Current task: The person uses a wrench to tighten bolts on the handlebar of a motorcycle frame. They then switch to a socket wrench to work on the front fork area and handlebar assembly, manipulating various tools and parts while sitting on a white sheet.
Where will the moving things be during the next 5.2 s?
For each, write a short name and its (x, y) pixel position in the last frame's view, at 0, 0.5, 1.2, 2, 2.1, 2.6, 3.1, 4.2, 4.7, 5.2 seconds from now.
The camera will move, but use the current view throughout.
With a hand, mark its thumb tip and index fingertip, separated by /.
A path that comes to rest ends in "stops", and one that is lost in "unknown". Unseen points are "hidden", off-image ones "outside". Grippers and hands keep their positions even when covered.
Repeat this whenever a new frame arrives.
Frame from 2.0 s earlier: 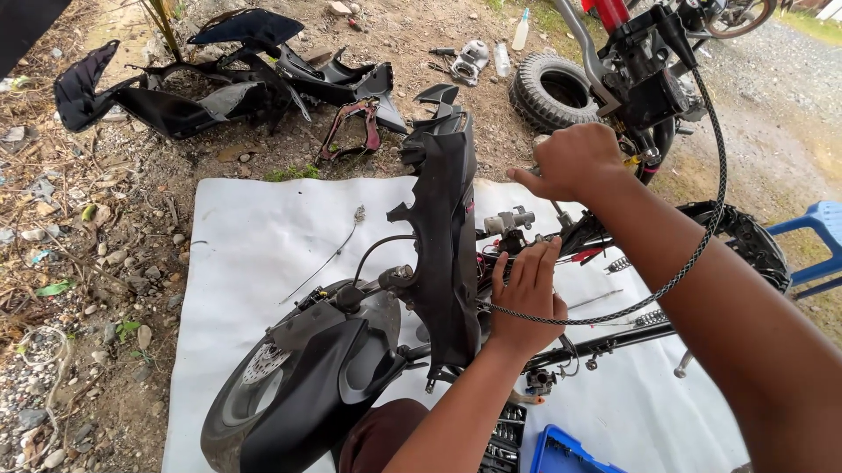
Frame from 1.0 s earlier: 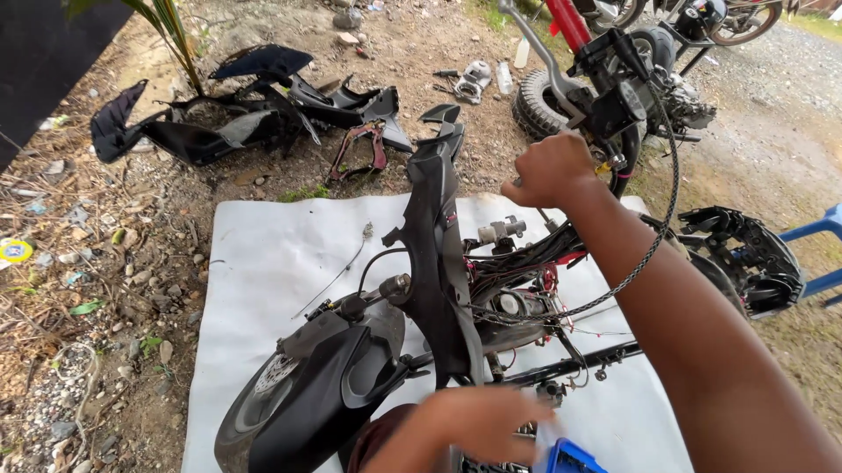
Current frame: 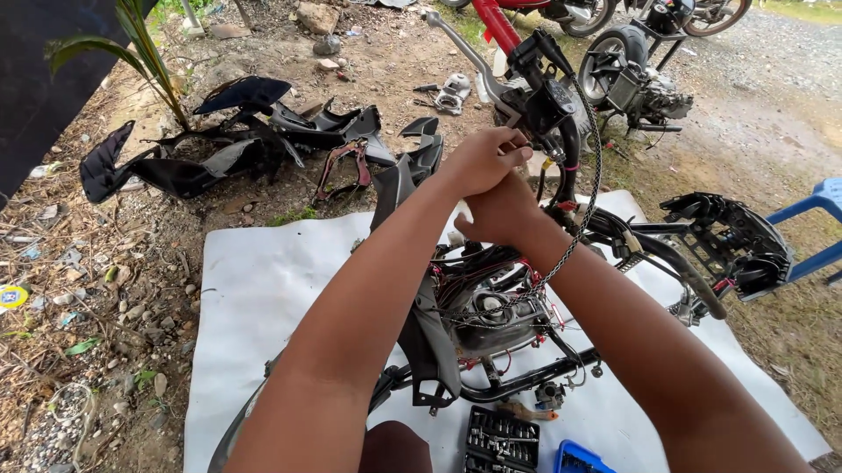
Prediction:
long-handled metal socket wrench: (485, 208) (486, 207) (484, 206) (486, 213) (485, 213) (485, 211) (486, 209) (478, 207) (495, 216) (502, 215)
left hand: (530, 154)/(525, 148) (522, 141)/(510, 168) (528, 139)/(514, 164) (515, 162)/(510, 160) (514, 162)/(510, 159) (518, 164)/(512, 157) (493, 170)/(480, 189) (498, 148)/(499, 156) (514, 160)/(501, 179) (510, 156)/(504, 179)
right hand: (462, 225)/(465, 192) (637, 219)/(637, 220) (630, 223)/(625, 235) (623, 226)/(621, 234) (622, 226)/(620, 233) (622, 228)/(621, 246) (628, 228)/(623, 239) (627, 226)/(621, 240) stops

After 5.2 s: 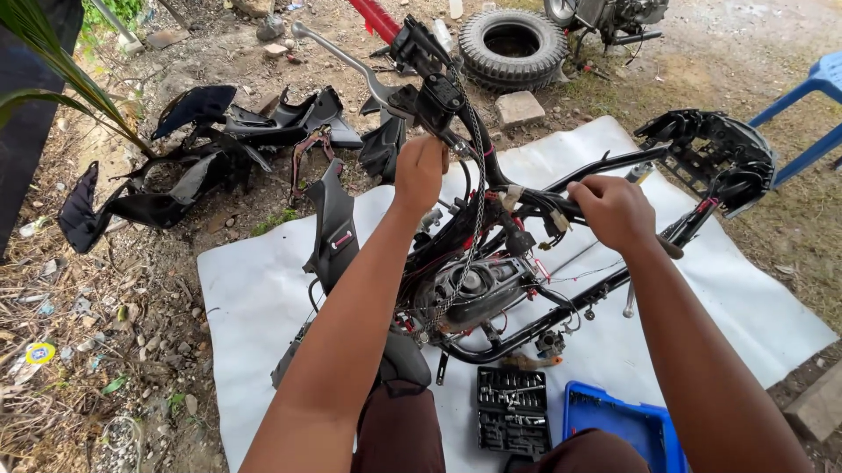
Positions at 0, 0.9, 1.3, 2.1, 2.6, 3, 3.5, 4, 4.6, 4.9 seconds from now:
long-handled metal socket wrench: (443, 204) (416, 191) (416, 191) (420, 204) (422, 212) (426, 211) (428, 211) (424, 207) (413, 203) hidden
left hand: (438, 139)/(439, 165) (412, 141)/(416, 155) (413, 150)/(427, 155) (420, 163)/(417, 185) (420, 164)/(418, 185) (423, 158)/(422, 179) (428, 153)/(426, 167) (426, 149)/(424, 170) (416, 152)/(408, 190) (412, 162)/(425, 174)
right hand: (573, 187)/(575, 199) (573, 191)/(573, 204) (570, 192)/(571, 204) (568, 199)/(568, 211) (566, 204)/(566, 214) (567, 203)/(566, 209) (566, 200)/(568, 209) (521, 192)/(523, 187) (428, 134)/(465, 101) (386, 119)/(433, 90)

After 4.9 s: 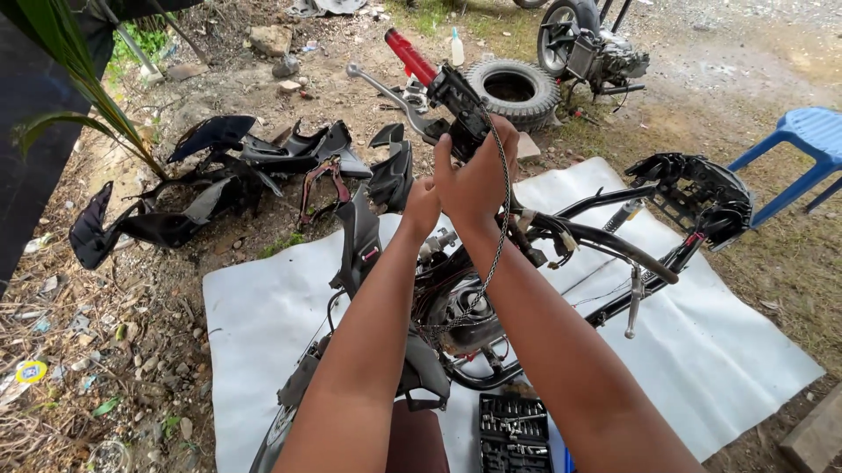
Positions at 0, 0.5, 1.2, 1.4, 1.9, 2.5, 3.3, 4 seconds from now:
left hand: (451, 179)/(460, 190) (452, 174)/(448, 198) (430, 176)/(447, 172) (450, 168)/(446, 192) (447, 163)/(459, 180) (430, 177)/(442, 181) (443, 176)/(455, 173) (434, 171)/(451, 181)
right hand: (448, 138)/(491, 114) (415, 206)/(420, 195) (411, 185)/(413, 173) (424, 193)/(439, 166) (461, 149)/(443, 149) (452, 153)/(453, 159) (464, 146)/(461, 158) (466, 133)/(468, 137)

